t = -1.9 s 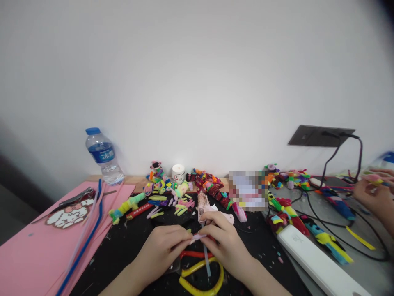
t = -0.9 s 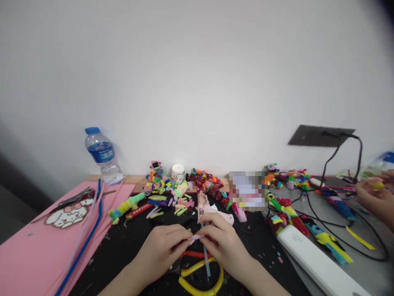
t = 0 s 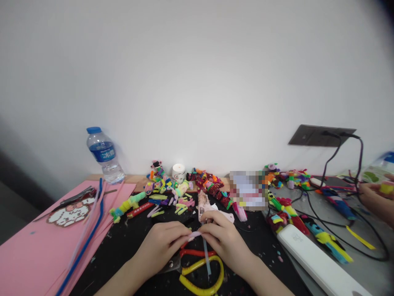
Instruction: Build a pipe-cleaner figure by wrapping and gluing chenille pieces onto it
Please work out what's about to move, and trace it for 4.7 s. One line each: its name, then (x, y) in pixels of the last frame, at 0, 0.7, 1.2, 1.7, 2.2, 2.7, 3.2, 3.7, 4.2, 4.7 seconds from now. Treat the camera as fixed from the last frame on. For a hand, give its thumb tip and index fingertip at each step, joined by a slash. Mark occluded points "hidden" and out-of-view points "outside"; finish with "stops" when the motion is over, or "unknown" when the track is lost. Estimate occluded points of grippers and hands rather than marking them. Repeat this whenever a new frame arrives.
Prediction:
short pale pink pipe-cleaner piece: (195, 234) (196, 231) (195, 232) (187, 222) (184, 227) (184, 227) (184, 227) hidden hidden hidden
short pale pink pipe-cleaner piece: hidden hidden hidden hidden hidden hidden (162, 203) (194, 234) stops
left hand: (190, 236)/(195, 239) (185, 232)/(195, 234) (186, 232)/(194, 234) (177, 223)/(184, 225) (173, 224)/(182, 227) (155, 206)/(155, 207) (160, 207)/(161, 209) (188, 235)/(194, 232) (190, 236)/(194, 242) (188, 235)/(195, 240)
right hand: (205, 232)/(198, 233) (207, 229)/(199, 229) (206, 230)/(199, 231) (211, 221)/(206, 214) (211, 221)/(206, 218) (217, 218)/(216, 231) (216, 218)/(213, 229) (200, 238)/(197, 231) (207, 230)/(202, 236) (206, 228)/(207, 235)

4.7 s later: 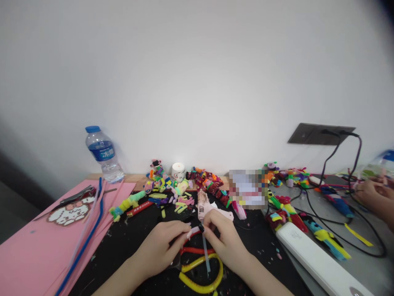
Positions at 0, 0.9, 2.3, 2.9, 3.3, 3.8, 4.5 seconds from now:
pink hot glue gun: (205, 206) (205, 206) (205, 206) (205, 206) (205, 206) (205, 209) (208, 218)
short pale pink pipe-cleaner piece: (193, 232) (195, 230) (195, 232) (196, 234) (196, 234) (186, 213) (181, 209)
left hand: (188, 233)/(195, 238) (187, 233)/(195, 233) (192, 232)/(193, 245) (192, 235)/(194, 242) (191, 235)/(194, 247) (181, 217)/(185, 225) (178, 214)/(181, 222)
right hand: (206, 226)/(206, 233) (208, 224)/(204, 232) (208, 228)/(207, 237) (209, 227)/(210, 236) (210, 227)/(209, 236) (218, 218)/(211, 203) (206, 224)/(208, 223)

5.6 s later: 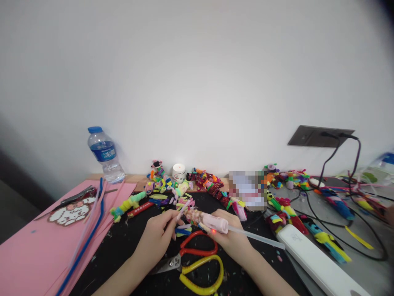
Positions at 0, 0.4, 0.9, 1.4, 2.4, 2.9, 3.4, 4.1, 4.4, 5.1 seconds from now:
pink hot glue gun: (207, 220) (208, 219) (210, 218) (211, 217) (211, 215) (212, 214) (211, 214) (212, 213) (213, 213) (207, 211)
left hand: (179, 216)/(182, 225) (178, 216)/(182, 224) (178, 215)/(181, 223) (178, 215)/(181, 220) (177, 216)/(181, 220) (177, 214)/(181, 220) (176, 215)/(180, 219) (175, 215)/(179, 219) (175, 214)/(179, 217) (181, 217)/(184, 224)
right hand: (206, 226)/(212, 229) (206, 225)/(213, 229) (207, 223)/(213, 229) (209, 222)/(213, 227) (211, 220)/(214, 224) (211, 220)/(215, 225) (212, 220)/(214, 224) (212, 219)/(216, 224) (213, 218)/(217, 224) (214, 220)/(213, 205)

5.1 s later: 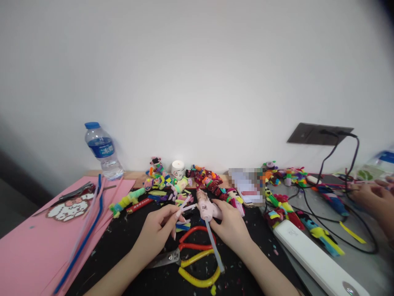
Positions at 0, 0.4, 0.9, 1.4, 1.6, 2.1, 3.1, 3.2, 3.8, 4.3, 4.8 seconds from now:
short pale pink pipe-cleaner piece: (187, 209) (190, 215) (195, 223) (195, 223) (195, 222) (194, 224) stops
left hand: (181, 213)/(184, 219) (185, 219)/(187, 227) (192, 226)/(192, 237) (191, 225)/(191, 237) (189, 226)/(194, 226) (188, 227)/(195, 224) (189, 227)/(194, 227) stops
right hand: (213, 216)/(212, 202) (214, 217)/(210, 197) (204, 221)/(198, 214) (204, 220)/(199, 219) (205, 219)/(198, 219) (203, 222)/(197, 222) (202, 223)/(198, 224) (202, 223)/(199, 224) (203, 222)/(199, 222) (203, 224)/(198, 225) (203, 224)/(199, 227)

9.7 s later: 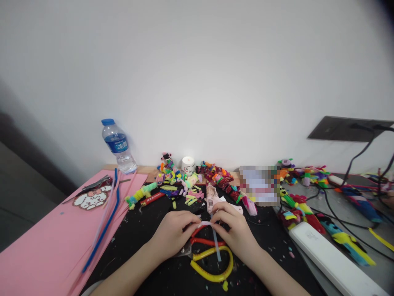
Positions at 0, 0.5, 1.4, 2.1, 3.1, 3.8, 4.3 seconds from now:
short pale pink pipe-cleaner piece: (206, 223) (205, 222) (205, 224) (205, 222) (205, 221) (194, 216) (194, 218)
left hand: (198, 223)/(202, 227) (198, 222)/(202, 225) (200, 227)/(205, 223) (198, 223)/(202, 224) (197, 224)/(203, 223) (188, 214)/(193, 217) (180, 212)/(191, 212)
right hand: (215, 222)/(212, 226) (215, 221)/(212, 225) (215, 222)/(211, 226) (215, 221)/(212, 225) (216, 220)/(212, 223) (219, 216)/(213, 211) (220, 214)/(214, 212)

